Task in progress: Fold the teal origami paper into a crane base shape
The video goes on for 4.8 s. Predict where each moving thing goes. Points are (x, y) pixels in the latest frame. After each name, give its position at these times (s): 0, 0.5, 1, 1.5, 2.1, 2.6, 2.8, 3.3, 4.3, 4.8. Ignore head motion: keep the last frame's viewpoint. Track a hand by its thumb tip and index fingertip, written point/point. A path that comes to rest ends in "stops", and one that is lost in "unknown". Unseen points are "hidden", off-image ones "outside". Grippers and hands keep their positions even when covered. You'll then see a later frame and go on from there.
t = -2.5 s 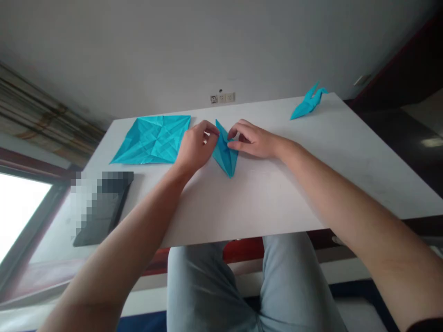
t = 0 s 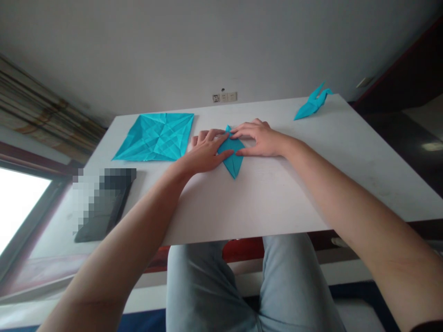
left hand: (232, 151)/(231, 134) (237, 159)/(233, 137) (235, 157)/(230, 133) (236, 157)/(226, 132) (238, 169)/(230, 132) (238, 178)/(233, 129) (243, 172)/(236, 130) (242, 174)/(234, 130) (242, 175)/(229, 133) (238, 162)/(227, 133)
right hand: (236, 154)/(229, 141) (238, 165)/(228, 143) (232, 163)/(225, 142) (231, 165)/(225, 141) (236, 177)/(221, 139) (234, 170)/(222, 137) (230, 163)/(223, 138) (231, 151)/(226, 136) stops

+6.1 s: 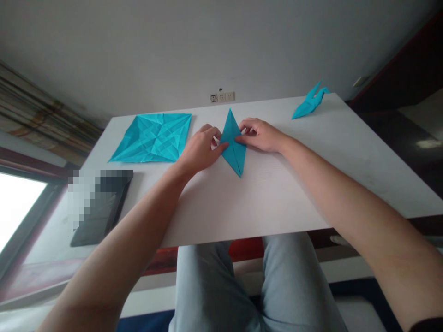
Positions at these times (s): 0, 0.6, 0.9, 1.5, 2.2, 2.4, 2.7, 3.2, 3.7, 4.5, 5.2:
teal diamond-shaped folded paper: (233, 143) (233, 145) (231, 153) (233, 147) (231, 147) (231, 147) (232, 145) (236, 152) stops
left hand: (225, 145)/(221, 143) (224, 144)/(220, 132) (238, 161)/(231, 141) (225, 152)/(230, 147) (230, 151)/(228, 152) (227, 150)/(227, 145) (227, 150)/(218, 139) (232, 155)/(233, 148) stops
right hand: (232, 141)/(237, 138) (234, 141)/(233, 119) (236, 143)/(232, 141) (239, 151)/(238, 148) (235, 148)/(237, 148) (236, 147)/(235, 145) (235, 147)/(234, 136) (237, 143)/(239, 140) stops

